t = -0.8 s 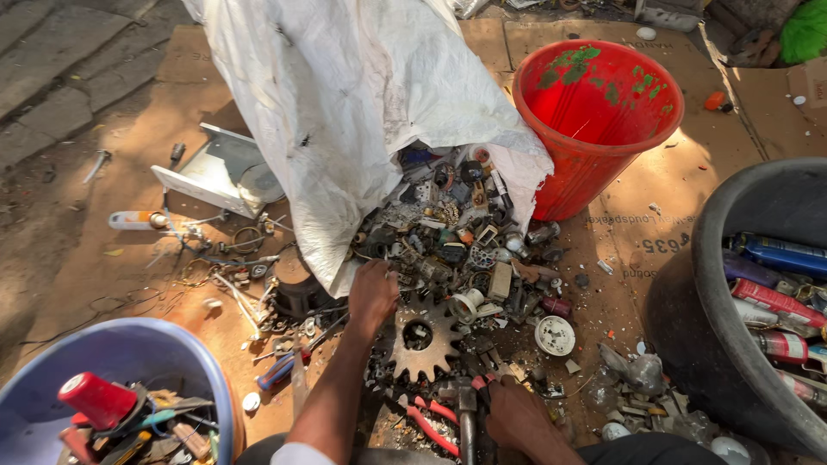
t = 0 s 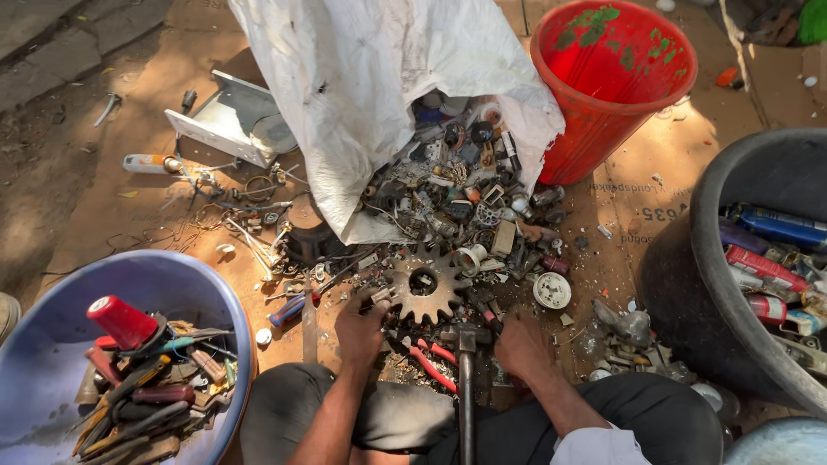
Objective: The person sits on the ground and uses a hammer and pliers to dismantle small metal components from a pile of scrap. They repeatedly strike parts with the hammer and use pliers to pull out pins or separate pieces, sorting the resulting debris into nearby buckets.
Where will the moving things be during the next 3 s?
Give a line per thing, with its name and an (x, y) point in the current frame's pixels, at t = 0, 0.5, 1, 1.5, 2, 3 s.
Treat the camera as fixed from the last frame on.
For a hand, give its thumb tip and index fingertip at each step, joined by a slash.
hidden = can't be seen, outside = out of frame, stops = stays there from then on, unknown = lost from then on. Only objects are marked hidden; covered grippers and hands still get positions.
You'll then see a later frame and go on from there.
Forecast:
metal-handled hammer: (467, 368) (476, 370) (438, 316) (436, 305) (447, 303) (447, 388)
small metal and plastic component: (381, 296) (405, 305) (409, 302) (406, 299) (411, 299) (425, 320)
left hand: (386, 301)/(377, 288) (402, 313)/(399, 297) (409, 311)/(402, 298) (404, 312)/(403, 295) (408, 310)/(401, 298) (425, 331)/(431, 313)
right hand: (506, 337)/(508, 322) (465, 369)/(465, 376) (437, 352)/(450, 316) (442, 341)/(451, 306) (445, 344)/(454, 310) (449, 379)/(461, 357)

